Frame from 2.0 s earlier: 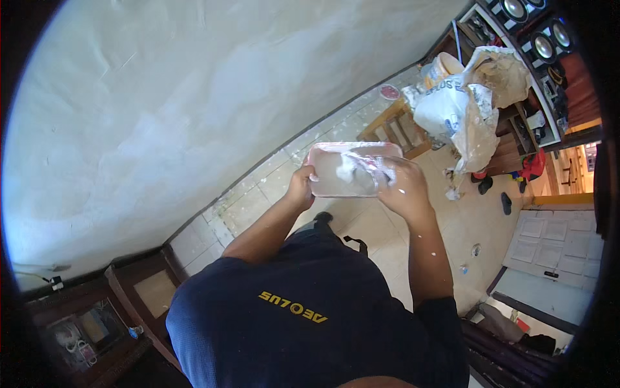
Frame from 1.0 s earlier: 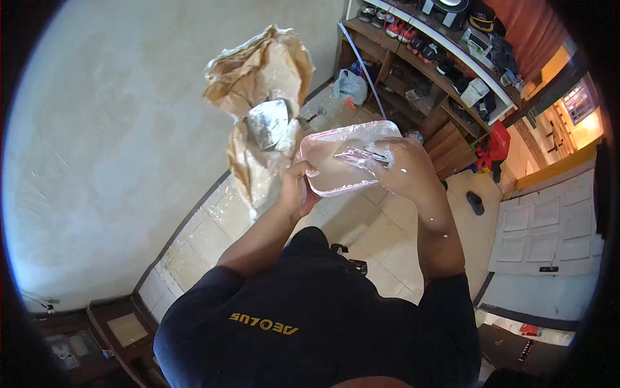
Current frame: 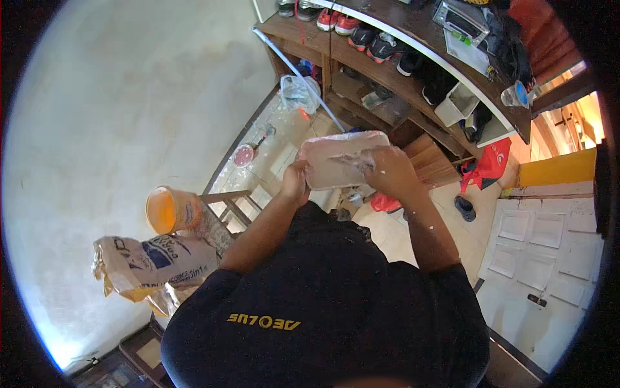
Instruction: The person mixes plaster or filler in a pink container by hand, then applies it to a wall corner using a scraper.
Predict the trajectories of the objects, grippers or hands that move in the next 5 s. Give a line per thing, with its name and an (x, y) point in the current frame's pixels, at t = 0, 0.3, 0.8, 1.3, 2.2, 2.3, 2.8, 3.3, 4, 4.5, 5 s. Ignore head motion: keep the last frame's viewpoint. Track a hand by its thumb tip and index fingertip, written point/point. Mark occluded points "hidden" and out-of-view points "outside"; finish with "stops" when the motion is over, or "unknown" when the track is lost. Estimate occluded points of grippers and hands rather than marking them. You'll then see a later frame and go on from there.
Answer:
pink plastic container: (345, 160) (377, 82) (406, 10) (403, 6) (403, 4) (402, 5) (401, 12) (401, 13) (399, 17) (403, 8) (407, 13)
red plastic scraper: (353, 160) (387, 82) (411, 5) outside outside outside outside outside stops
left hand: (308, 160)/(318, 149) (342, 74)/(348, 69) outside outside outside outside outside outside outside outside (389, 25)/outside
right hand: (365, 167)/(365, 153) (398, 86)/(399, 78) (420, 8)/(428, 6) outside (417, 3)/outside (413, 2)/outside outside (411, 1)/outside (409, 2)/(407, 3) (413, 1)/outside (412, 3)/outside

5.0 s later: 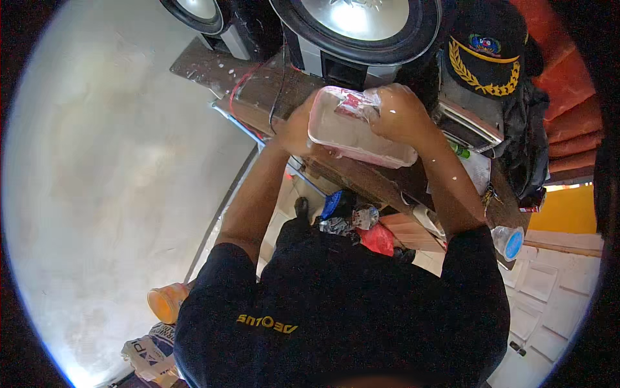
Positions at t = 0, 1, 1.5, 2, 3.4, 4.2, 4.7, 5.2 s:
pink plastic container: (363, 126) (288, 269) (222, 347) (214, 365) outside outside outside outside
red plastic scraper: (356, 105) (288, 295) (217, 360) (205, 380) outside outside outside outside
left hand: (334, 153)/(336, 94) (291, 298)/(269, 263) (238, 358)/(200, 342) (230, 379)/(201, 360) outside outside outside outside
right hand: (371, 114)/(368, 98) (306, 295)/(297, 285) (222, 363)/(215, 355) (209, 382)/(204, 377) outside outside stops

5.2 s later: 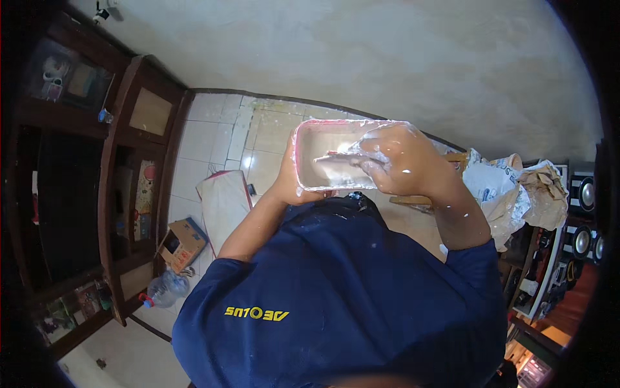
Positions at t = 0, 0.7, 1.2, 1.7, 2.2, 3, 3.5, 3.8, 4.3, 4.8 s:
pink plastic container: (355, 155) (312, 63) (288, 24) (236, 17) (193, 33) (177, 36) (188, 33) (207, 21) (263, 15) (278, 23)
red plastic scraper: (343, 158) (287, 63) (258, 17) outside (178, 36) (166, 37) (174, 35) (205, 4) (251, 13) (268, 7)
left hand: (336, 195)/(320, 125) (294, 95)/(281, 47) (270, 51)/(262, 14) (215, 47)/(214, 11) (177, 60)/(179, 27) (165, 62)/(166, 32) (174, 58)/(176, 29) (192, 47)/(193, 17) (242, 38)/(240, 10) (266, 44)/(251, 19)
right hand: (372, 162)/(364, 154) (313, 58)/(302, 56) (283, 12)/(275, 12) outside (185, 33)/(188, 32) (173, 30)/(175, 27) (183, 27)/(185, 25) (210, 5)/(211, 2) (270, 10)/(268, 9) (290, 2)/outside

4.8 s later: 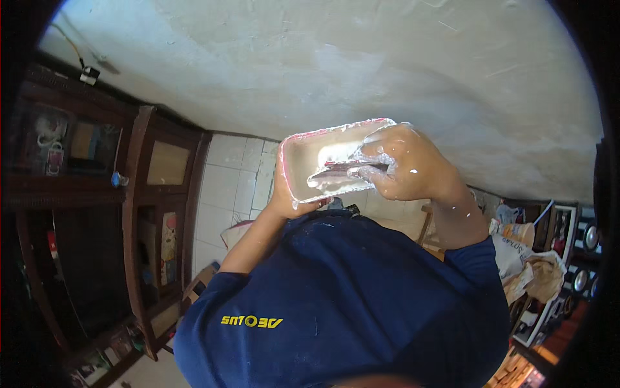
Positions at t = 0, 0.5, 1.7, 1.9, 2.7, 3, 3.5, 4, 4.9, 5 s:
pink plastic container: (340, 160) (239, 161) (134, 141) (131, 139) (148, 137) (148, 136) (147, 132) (156, 135) stops
red plastic scraper: (341, 173) (232, 164) (142, 122) (132, 120) (144, 122) (141, 122) (145, 118) (139, 136) (141, 125) (140, 131)
left hand: (329, 198)/(303, 142) (238, 198)/(209, 156) (134, 160)/(126, 141) (130, 161)/(121, 140) (133, 149)/(138, 149) (140, 151)/(140, 152) (153, 150)/(131, 152) (161, 157)/(147, 159) stops
right hand: (372, 172)/(362, 158) (245, 165)/(237, 154) (146, 119)/(147, 113) (134, 119)/(135, 113) (147, 121)/(150, 115) (144, 120)/(149, 114) (149, 122)/(151, 119) (144, 132)/(145, 132) (146, 124)/(147, 125) (148, 128)/(148, 128)

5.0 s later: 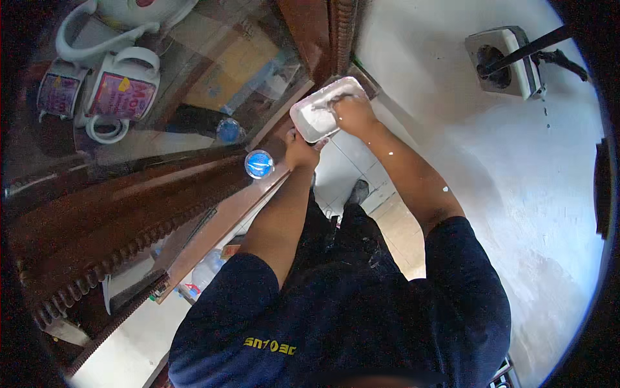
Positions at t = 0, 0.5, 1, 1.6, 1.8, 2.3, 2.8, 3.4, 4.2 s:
red plastic scraper: (325, 105) (331, 101) (327, 105) (326, 117) (334, 101) (351, 101) (346, 99) (348, 126) (345, 132)
left hand: (324, 142)/(301, 128) (325, 142)/(305, 126) (324, 143)/(303, 126) (328, 142)/(308, 127) (324, 141)/(306, 126) (326, 143)/(302, 124) (333, 140)/(284, 117) (332, 137)/(298, 100) (316, 130)/(280, 102)
right hand: (343, 114)/(339, 110) (341, 108)/(341, 105) (340, 110)/(341, 108) (339, 122)/(335, 118) (348, 104)/(345, 98) (368, 101)/(364, 95) (358, 105)/(359, 100) (355, 143)/(348, 134) (366, 152)/(360, 146)

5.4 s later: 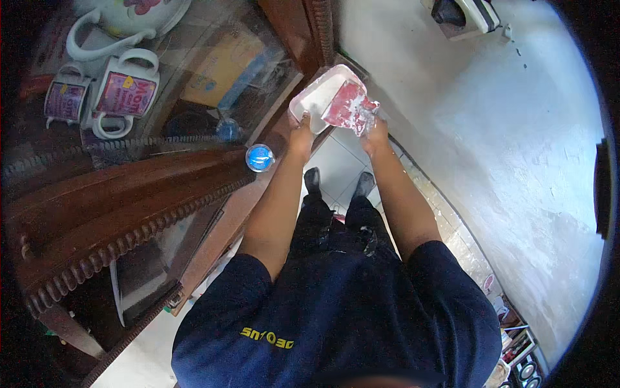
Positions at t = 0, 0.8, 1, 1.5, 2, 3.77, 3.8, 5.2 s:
pink plastic container: (326, 100) (328, 95) (316, 77) (311, 80) (317, 118) (322, 107) (321, 106) (325, 115)
red plastic scraper: (350, 108) (356, 120) (355, 122) (373, 100) (357, 137) (324, 139) (326, 141) (302, 126)
left hand: (307, 117)/(300, 114) (301, 102)/(307, 95) (290, 88)/(299, 84) (282, 86)/(287, 75) (294, 116)/(296, 110) (288, 95)/(308, 99) (287, 96)/(308, 99) (288, 97)/(302, 95)
right hand: (366, 110)/(361, 106) (368, 125)/(369, 117) (365, 127)/(366, 118) (396, 92)/(396, 88) (360, 121)/(377, 124) (341, 164)/(331, 150) (343, 164)/(333, 150) (322, 136)/(317, 120)

